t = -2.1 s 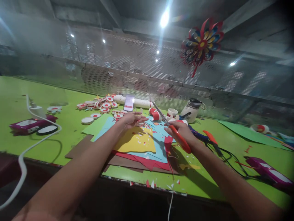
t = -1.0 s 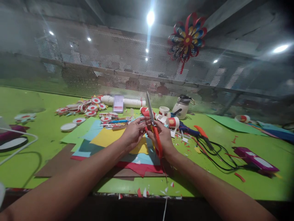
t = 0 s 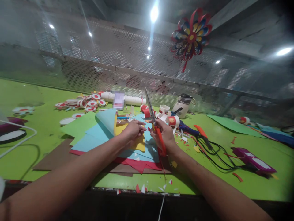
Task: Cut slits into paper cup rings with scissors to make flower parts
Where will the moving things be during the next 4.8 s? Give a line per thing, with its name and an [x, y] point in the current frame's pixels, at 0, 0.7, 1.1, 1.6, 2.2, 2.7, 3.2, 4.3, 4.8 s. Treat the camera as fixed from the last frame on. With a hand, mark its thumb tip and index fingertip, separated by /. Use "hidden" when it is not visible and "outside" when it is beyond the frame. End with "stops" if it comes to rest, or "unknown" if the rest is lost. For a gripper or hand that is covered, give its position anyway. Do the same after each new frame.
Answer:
red-handled scissors: [154, 122] [148, 132] [160, 125] [163, 137] [162, 140] stops
small white paper cup piece: [146, 126] [144, 122] [142, 120] [135, 113] stops
left hand: [146, 128]/[145, 125] [149, 127]/[147, 126] [144, 118]/[141, 120] [136, 110]/[134, 113] [136, 110]/[134, 113] [137, 110]/[135, 114] stops
right hand: [152, 132]/[149, 122] [151, 136]/[144, 127] [157, 132]/[153, 126] [157, 139]/[159, 146] [157, 144]/[159, 150] [156, 141]/[158, 148] [156, 142]/[158, 149] [155, 141]/[156, 149] [155, 142]/[155, 150]

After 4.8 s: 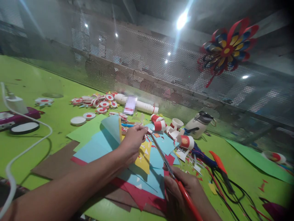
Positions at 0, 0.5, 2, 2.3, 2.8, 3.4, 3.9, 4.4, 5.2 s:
right hand: [165, 176]/[163, 182] [165, 175]/[163, 183] [172, 178]/[166, 180] [172, 178]/[168, 179] [171, 177]/[169, 184] [169, 181]/[169, 192] [170, 175]/[169, 186] [169, 176]/[169, 187] [169, 175]/[167, 184]

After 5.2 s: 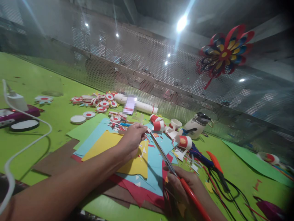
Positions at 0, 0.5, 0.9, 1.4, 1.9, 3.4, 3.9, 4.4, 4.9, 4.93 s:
red-handled scissors: [172, 170] [171, 169] [171, 169] [172, 169] [172, 170] [171, 181] [173, 169] stops
small white paper cup piece: [148, 130] [148, 130] [148, 130] [149, 132] [149, 132] [142, 127] [148, 129] stops
right hand: [167, 173]/[165, 182] [168, 173]/[163, 179] [169, 174]/[168, 187] [171, 174]/[180, 192] [172, 174]/[177, 193] [170, 185]/[168, 198] [169, 174]/[167, 182] [170, 172]/[168, 184] [170, 172]/[171, 187] [171, 172]/[172, 188]

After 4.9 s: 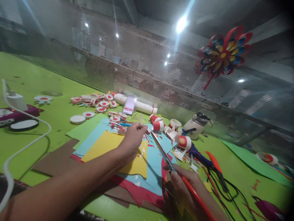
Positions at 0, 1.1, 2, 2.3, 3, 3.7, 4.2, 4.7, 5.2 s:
right hand: [170, 171]/[171, 187] [179, 170]/[167, 173] unknown

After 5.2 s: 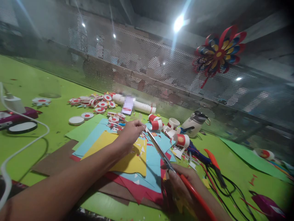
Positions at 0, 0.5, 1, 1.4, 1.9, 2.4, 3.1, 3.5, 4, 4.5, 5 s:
right hand: [168, 170]/[169, 183] [169, 170]/[169, 183] [171, 171]/[167, 179] [172, 172]/[165, 177] [170, 172]/[164, 178] [169, 173]/[165, 181] [168, 171]/[167, 181] [167, 171]/[170, 186] [167, 170]/[170, 187] [167, 171]/[162, 174] [167, 172]/[163, 178]

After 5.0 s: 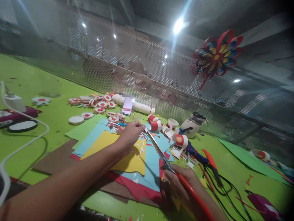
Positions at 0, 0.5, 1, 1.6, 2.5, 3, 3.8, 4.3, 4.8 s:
right hand: [165, 171]/[162, 177] [167, 169]/[170, 184] [169, 169]/[174, 185] [168, 169]/[176, 187] [169, 170]/[172, 186] [168, 174]/[164, 180] [169, 168]/[165, 178] [169, 168]/[164, 178] [167, 169]/[166, 181]

